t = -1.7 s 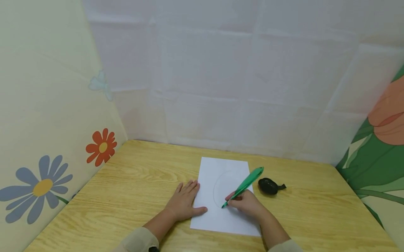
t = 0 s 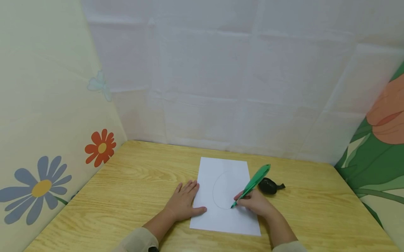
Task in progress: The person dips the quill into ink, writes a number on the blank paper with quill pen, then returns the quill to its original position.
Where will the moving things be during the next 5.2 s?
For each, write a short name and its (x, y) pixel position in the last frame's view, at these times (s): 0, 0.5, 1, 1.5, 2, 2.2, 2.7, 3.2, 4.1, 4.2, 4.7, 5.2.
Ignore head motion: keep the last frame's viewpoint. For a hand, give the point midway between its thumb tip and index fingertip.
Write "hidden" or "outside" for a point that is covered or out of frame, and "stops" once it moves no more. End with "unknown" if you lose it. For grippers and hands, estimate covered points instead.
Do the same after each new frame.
green quill pen: (251, 185) (254, 184) (257, 182) (258, 181) (259, 180) (260, 179) (260, 178) (261, 177) (260, 176) (259, 176) (258, 175) (256, 174)
right hand: (229, 201) (231, 200) (233, 198) (234, 196) (235, 194) (235, 193) (235, 190) (235, 188) (234, 185) (234, 185) (232, 183) (231, 182)

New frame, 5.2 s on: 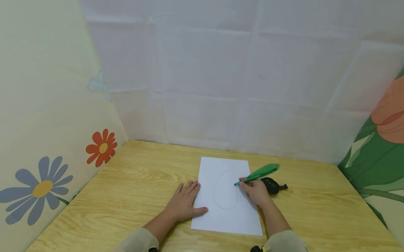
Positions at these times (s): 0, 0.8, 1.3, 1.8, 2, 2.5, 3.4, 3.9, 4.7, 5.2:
green quill pen: (258, 174) (255, 172) (252, 172) (250, 171) (249, 171) (247, 170) (245, 170) (243, 170) (241, 170) (239, 171)
right hand: (233, 182) (230, 181) (228, 180) (226, 179) (225, 179) (223, 179) (221, 178) (220, 179) (217, 179) (215, 180)

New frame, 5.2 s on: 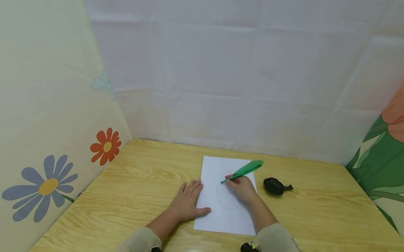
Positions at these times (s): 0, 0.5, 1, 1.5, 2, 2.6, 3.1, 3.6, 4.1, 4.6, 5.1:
green quill pen: (243, 171) (242, 172) (241, 172) (241, 172) (248, 171) (260, 172) (271, 174) (281, 175) (295, 178) (307, 184) (304, 195)
right hand: (219, 180) (217, 181) (216, 182) (216, 182) (221, 177) (231, 175) (240, 176) (248, 177) (261, 177) (271, 179) (272, 179)

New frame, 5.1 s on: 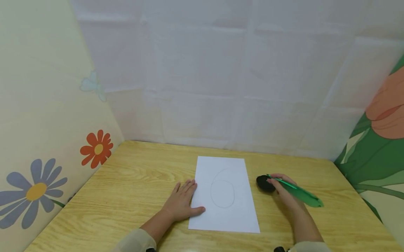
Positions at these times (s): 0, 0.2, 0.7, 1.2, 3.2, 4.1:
green quill pen: (295, 191) (294, 192) (281, 196) (285, 195) (290, 208) (291, 209)
right hand: (264, 176) (265, 176) (271, 175) (278, 171) (275, 187) (273, 177)

